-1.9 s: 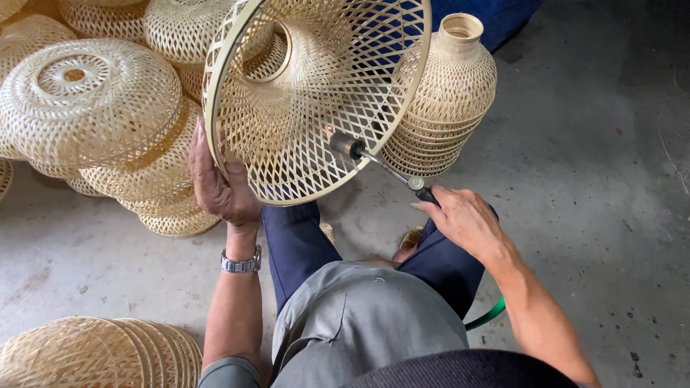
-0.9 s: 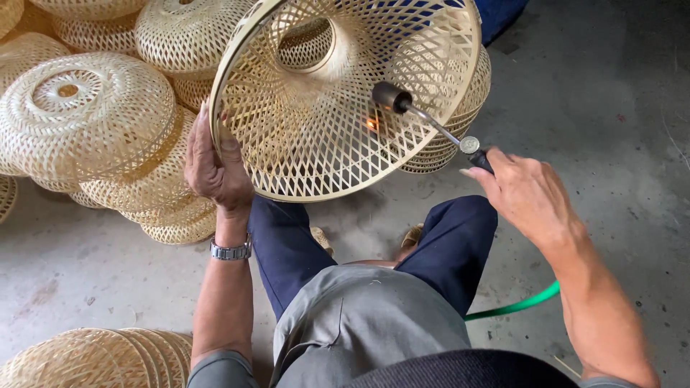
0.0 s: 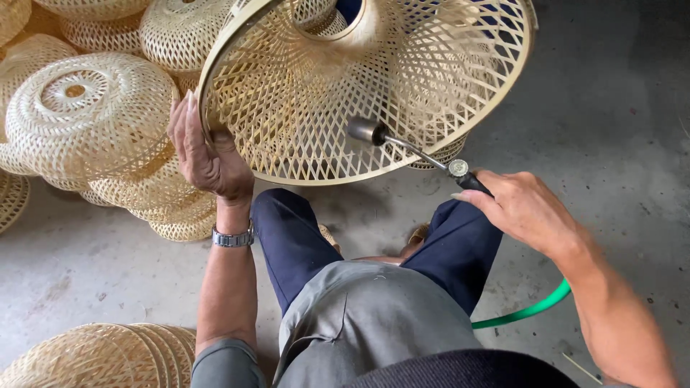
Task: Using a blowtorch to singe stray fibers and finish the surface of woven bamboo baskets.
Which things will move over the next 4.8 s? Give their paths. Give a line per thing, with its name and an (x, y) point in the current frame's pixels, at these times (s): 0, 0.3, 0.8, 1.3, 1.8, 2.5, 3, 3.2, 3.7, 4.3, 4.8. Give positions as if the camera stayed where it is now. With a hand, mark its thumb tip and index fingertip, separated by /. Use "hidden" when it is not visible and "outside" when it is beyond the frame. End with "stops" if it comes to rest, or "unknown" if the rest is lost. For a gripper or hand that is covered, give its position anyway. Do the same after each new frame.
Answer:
gas blowtorch: (422, 154) (416, 160) (412, 181) (406, 173) (389, 179) (366, 168) (359, 149) (352, 157) (342, 171) (330, 177) (334, 162)
funnel-shaped woven bamboo basket: (361, 70) (386, 81) (403, 83) (396, 84) (384, 82) (384, 86) (368, 86) (371, 91) (367, 97) (349, 113) (354, 120)
left hand: (217, 119)/(195, 100) (216, 118)/(201, 102) (227, 124)/(213, 109) (235, 132)/(217, 119) (230, 134)/(217, 122) (223, 145)/(194, 131) (235, 155)/(213, 139) (239, 161)/(221, 144) (248, 173)/(230, 155) (249, 187)/(236, 173) (257, 187)/(246, 173)
right hand: (463, 194)/(481, 189) (462, 206)/(469, 194) (464, 228)/(472, 203) (453, 219)/(461, 196) (437, 222)/(439, 199) (419, 222)/(415, 204) (410, 209)/(412, 188) (399, 212)/(398, 191) (387, 219)/(390, 201) (369, 220)/(375, 201) (372, 208)/(381, 187)

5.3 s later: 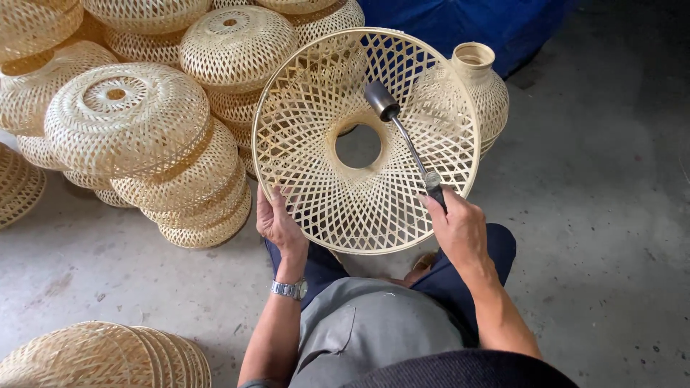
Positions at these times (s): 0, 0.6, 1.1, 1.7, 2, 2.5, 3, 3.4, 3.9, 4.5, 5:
gas blowtorch: (412, 148) (434, 151) (401, 150) (406, 155) (390, 154) (408, 163) (412, 171) (383, 148) (380, 170) (385, 149) (384, 177)
funnel-shaped woven bamboo basket: (365, 141) (342, 140) (338, 141) (340, 142) (346, 143) (336, 134) (325, 122) (339, 132) (339, 131) (349, 130) (353, 135)
left hand: (275, 190)/(266, 176) (260, 191)/(248, 178) (260, 192)/(241, 177) (264, 193)/(246, 179) (267, 191)/(251, 177) (260, 184)/(244, 171) (247, 179)/(231, 167) (259, 183)/(242, 170) (260, 183)/(246, 171) (260, 191)/(243, 175) (268, 187)/(255, 174)
right hand: (424, 198)/(433, 194) (440, 205)/(449, 194) (412, 198)/(419, 194) (417, 200)/(425, 200) (408, 198)/(413, 194) (422, 210)/(432, 214) (427, 215)/(437, 220) (401, 194)/(410, 191) (402, 206)/(416, 206) (404, 193)/(416, 193) (407, 212)/(422, 212)

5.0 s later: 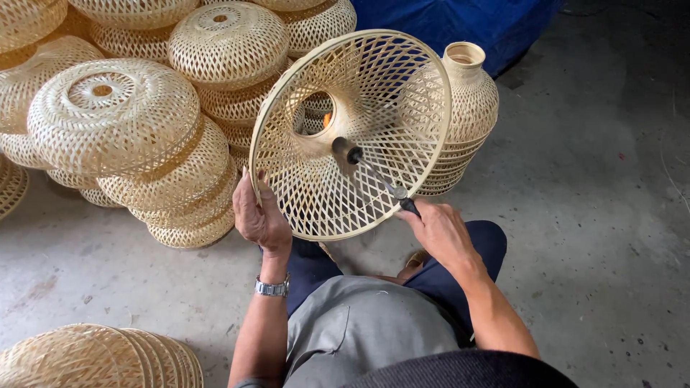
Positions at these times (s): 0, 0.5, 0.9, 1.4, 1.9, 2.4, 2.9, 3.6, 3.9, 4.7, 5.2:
gas blowtorch: (378, 177) (384, 149) (367, 172) (360, 187) (364, 164) (369, 184) (391, 197) (420, 163) (365, 165) (434, 162) (400, 146)
funnel-shaped woven bamboo basket: (348, 135) (347, 131) (351, 128) (352, 131) (355, 132) (346, 125) (344, 126) (348, 134) (359, 142) (345, 142) (355, 156)
left hand: (262, 185)/(249, 172) (253, 191)/(236, 175) (252, 192)/(235, 175) (255, 191)/(239, 175) (254, 192)/(238, 175) (251, 190)/(234, 175) (249, 185)/(233, 169) (253, 187)/(239, 170) (258, 187)/(246, 170) (256, 186)/(246, 173) (269, 188)/(257, 172)
right hand: (400, 212)/(416, 213) (405, 195)/(408, 193) (399, 213)/(402, 206) (396, 228)/(399, 220) (390, 211)/(393, 199) (400, 226)/(401, 222) (421, 237)/(432, 236) (437, 212)/(446, 209) (397, 211)/(405, 194) (444, 210)/(457, 217) (416, 200)/(421, 189)

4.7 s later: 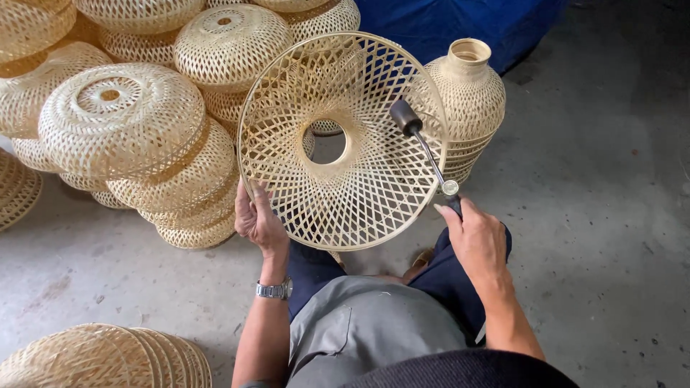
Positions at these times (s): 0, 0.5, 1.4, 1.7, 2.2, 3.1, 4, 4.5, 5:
gas blowtorch: (431, 158) (396, 143) (317, 143) (360, 126) (381, 114) (355, 121) (384, 139) (478, 137) (530, 134)
funnel-shaped woven bamboo basket: (342, 141) (352, 155) (382, 199) (364, 221) (376, 209) outside outside hidden hidden
left hand: (255, 188)/(244, 175) (267, 189)/(255, 174) (363, 211)/(347, 192) (309, 202)/(309, 198) (322, 217)/(328, 214) outside outside (208, 270)/(185, 257) (391, 166)/(392, 144)
right hand: (442, 206)/(456, 212) (413, 197)/(418, 185) (344, 194)/(342, 180) (376, 186)/(377, 183) (403, 182)/(402, 172) (381, 170)/(386, 171) (408, 187)/(409, 187) (474, 183)/(489, 199) (514, 169)/(523, 176)

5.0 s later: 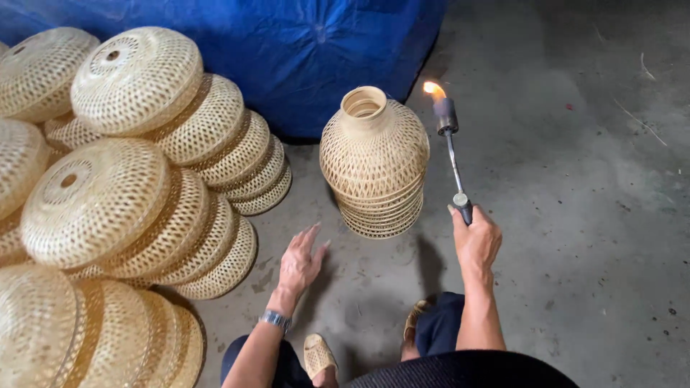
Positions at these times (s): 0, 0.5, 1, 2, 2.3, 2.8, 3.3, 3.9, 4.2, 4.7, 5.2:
gas blowtorch: (454, 165) (463, 167) (460, 175) (438, 172) (446, 174) (445, 172) (442, 172) (458, 176) (470, 175) (499, 183) (577, 228)
funnel-shaped woven bamboo basket: (373, 142) (371, 144) (356, 152) (292, 225) (290, 244) (290, 241) (287, 216) (318, 226) (312, 216) (371, 196) (447, 176)
stack of funnel-shaped bamboo baskets: (377, 196) (379, 193) (371, 195) (303, 234) (321, 194) (301, 243) (300, 223) (354, 171) (391, 198) (437, 209) (435, 223)
left hand: (324, 247)/(316, 224) (382, 119)/(368, 105) (371, 120)/(349, 121) (308, 265)/(313, 233) (280, 305)/(293, 276) (336, 243)/(320, 237) (312, 194)/(304, 196) (302, 261)/(303, 252) (278, 275)/(288, 261) (353, 229)/(342, 230) (451, 182)/(451, 170)
right hand: (452, 209)/(464, 212) (459, 204)/(466, 205) (456, 213)/(463, 214) (434, 210)/(444, 218) (438, 212)/(449, 220) (438, 210)/(449, 221) (438, 210)/(448, 219) (447, 214)/(457, 227) (455, 213)/(466, 227) (480, 218)/(489, 232) (550, 268)/(565, 283)

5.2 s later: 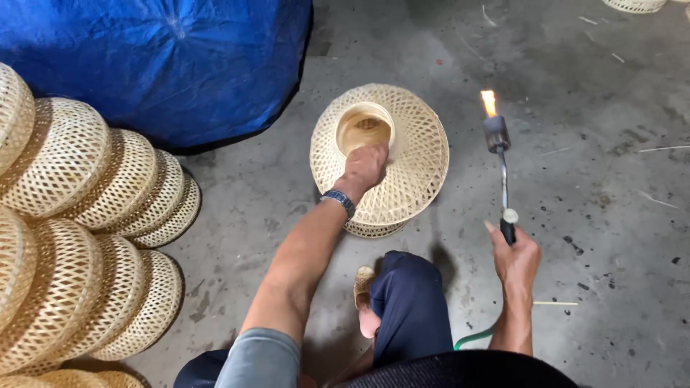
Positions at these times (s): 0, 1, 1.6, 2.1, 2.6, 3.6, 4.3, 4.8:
gas blowtorch: (505, 181) (446, 227) (327, 292) (290, 309) (294, 311) (281, 309) (251, 269) (250, 269)
funnel-shaped woven bamboo basket: (378, 152) (266, 275) (189, 235) (129, 244) (63, 271) (140, 293) (136, 293) (122, 299)
funnel-shaped woven bamboo basket: hidden (304, 309) (284, 307) stops
stack of funnel-shaped bamboo baskets: (377, 205) (353, 189) stops
left hand: (383, 160)/(381, 148) (273, 275)/(265, 279) (209, 289)/(203, 287) (167, 328)/(155, 316) (127, 353)/(120, 359) (113, 374)/(107, 355) (110, 371)/(101, 355) (104, 377)/(96, 357)
right hand: (489, 225)/(503, 235) (448, 281)/(461, 294) (369, 342)/(372, 328) (332, 359)/(331, 331) (340, 359)/(342, 332) (327, 350)/(335, 329) (308, 287)/(333, 265) (309, 286)/(332, 266)

